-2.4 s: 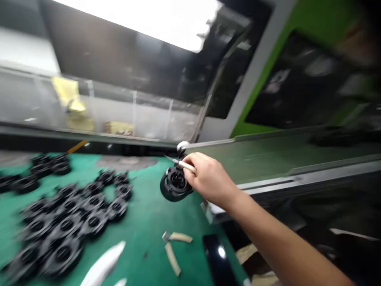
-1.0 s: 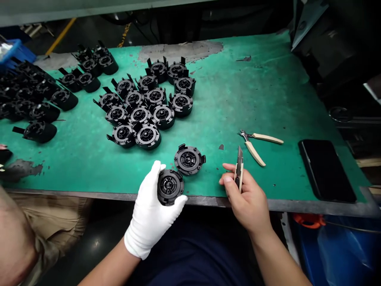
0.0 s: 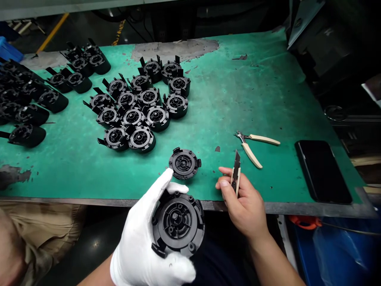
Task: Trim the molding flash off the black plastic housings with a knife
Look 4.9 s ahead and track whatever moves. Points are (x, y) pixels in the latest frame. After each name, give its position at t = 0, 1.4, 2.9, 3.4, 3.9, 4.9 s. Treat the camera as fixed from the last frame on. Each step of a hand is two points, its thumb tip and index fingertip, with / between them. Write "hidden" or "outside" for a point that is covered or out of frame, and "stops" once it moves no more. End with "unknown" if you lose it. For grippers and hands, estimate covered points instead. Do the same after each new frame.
utility knife with cream handle: (236, 174) (237, 173) hidden hidden hidden (221, 181)
round black plastic housing: (177, 224) (184, 227) (155, 188) (44, 139) outside hidden
round black plastic housing: (184, 164) (184, 164) (184, 164) (184, 164) (184, 164) (182, 175)
left hand: (194, 260)/(168, 171) (209, 269)/(173, 182) (169, 204)/(153, 171) (53, 135)/(24, 135) (42, 148)/(30, 140) (189, 186)/(175, 155)

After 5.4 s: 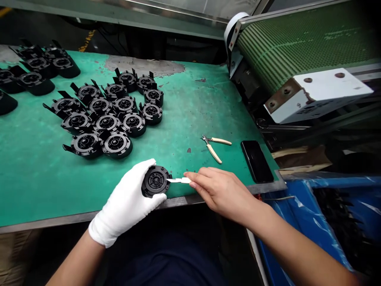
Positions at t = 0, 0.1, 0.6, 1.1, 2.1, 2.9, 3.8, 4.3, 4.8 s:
utility knife with cream handle: (182, 180) (186, 169) (185, 167) (171, 158) (166, 171) (178, 171) (167, 182) stops
round black plastic housing: (156, 181) (156, 180) (135, 176) (136, 175) (144, 180) (146, 182) (149, 179) stops
left hand: (162, 191)/(156, 162) (162, 191)/(156, 162) (139, 183)/(123, 153) (144, 184)/(129, 154) (151, 187)/(137, 158) (151, 190)/(140, 159) (164, 190)/(148, 158) stops
right hand: (193, 182)/(185, 175) (199, 171)/(193, 165) (191, 171)/(184, 166) (181, 161)/(178, 155) (174, 172)/(169, 167) (185, 175)/(177, 169) (176, 187)/(171, 177) (176, 188)/(172, 179) (175, 191)/(172, 180)

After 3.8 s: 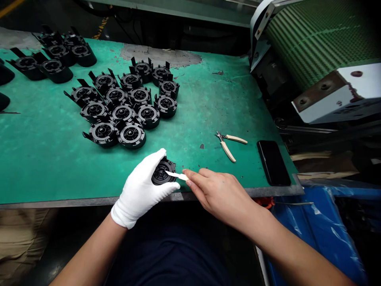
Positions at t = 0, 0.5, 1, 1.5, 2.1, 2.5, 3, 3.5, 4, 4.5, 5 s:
utility knife with cream handle: (180, 176) (179, 176) (180, 177) (194, 170) (181, 168) (180, 172) (184, 175) (181, 175) (179, 177) (182, 172) (195, 169)
left hand: (177, 184)/(163, 151) (177, 183)/(163, 152) (177, 183)/(163, 152) (179, 192)/(165, 143) (182, 181)/(163, 149) (183, 181)/(163, 149) (183, 182)/(163, 149) (184, 181)/(165, 149) (184, 183)/(165, 149) (184, 183)/(165, 150) (185, 185)/(169, 160)
right hand: (189, 182)/(184, 172) (189, 183)/(184, 174) (188, 186)/(184, 175) (203, 177)/(193, 168) (188, 171)/(183, 165) (187, 174)/(186, 169) (189, 178)/(187, 182) (188, 181)/(185, 183) (188, 182)/(182, 180) (190, 176)/(189, 180) (201, 174)/(198, 177)

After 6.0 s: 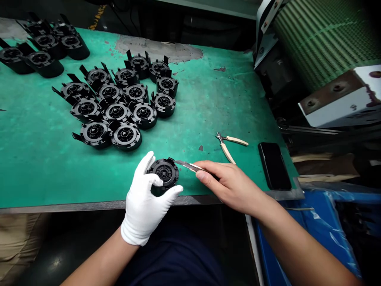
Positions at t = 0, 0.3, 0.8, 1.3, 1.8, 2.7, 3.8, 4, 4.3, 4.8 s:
utility knife with cream handle: (192, 167) (181, 171) (181, 165) (180, 168) (182, 181) (190, 177) (184, 191) (185, 183) (182, 155) (189, 179)
round black plastic housing: (164, 175) (165, 175) (165, 175) (165, 176) (165, 175) (169, 180) stops
left hand: (178, 187)/(161, 181) (179, 187)/(153, 154) (179, 187)/(155, 155) (179, 187)/(156, 156) (179, 187)/(157, 156) (179, 202)/(154, 160) (185, 196)/(166, 163) (180, 193)/(164, 170) (179, 230)/(157, 192) (183, 193)/(161, 157)
right hand: (197, 173)/(187, 171) (193, 173)/(183, 169) (193, 166)/(186, 162) (193, 170)/(186, 166) (193, 189)/(183, 181) (201, 183)/(192, 175) (194, 201)/(184, 196) (189, 193)/(180, 189) (187, 168)/(178, 163) (200, 185)/(191, 176)

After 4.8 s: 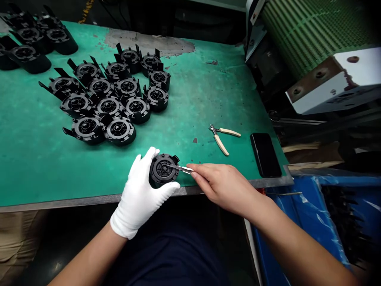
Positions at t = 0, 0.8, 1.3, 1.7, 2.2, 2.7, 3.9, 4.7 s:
utility knife with cream handle: (183, 169) (178, 182) (184, 173) (179, 169) (179, 169) (179, 163) (184, 172) (186, 165)
left hand: (178, 182)/(155, 148) (178, 185)/(156, 154) (179, 183)/(157, 153) (179, 183)/(160, 153) (181, 181)/(160, 153) (178, 178)/(159, 154) (169, 181)/(160, 145) (170, 179)/(160, 147)
right hand: (194, 175)/(186, 167) (187, 191)/(176, 181) (191, 178)/(181, 170) (189, 174)/(182, 166) (189, 173)/(183, 164) (189, 166)/(183, 159) (193, 174)/(187, 167) (193, 169)/(189, 164)

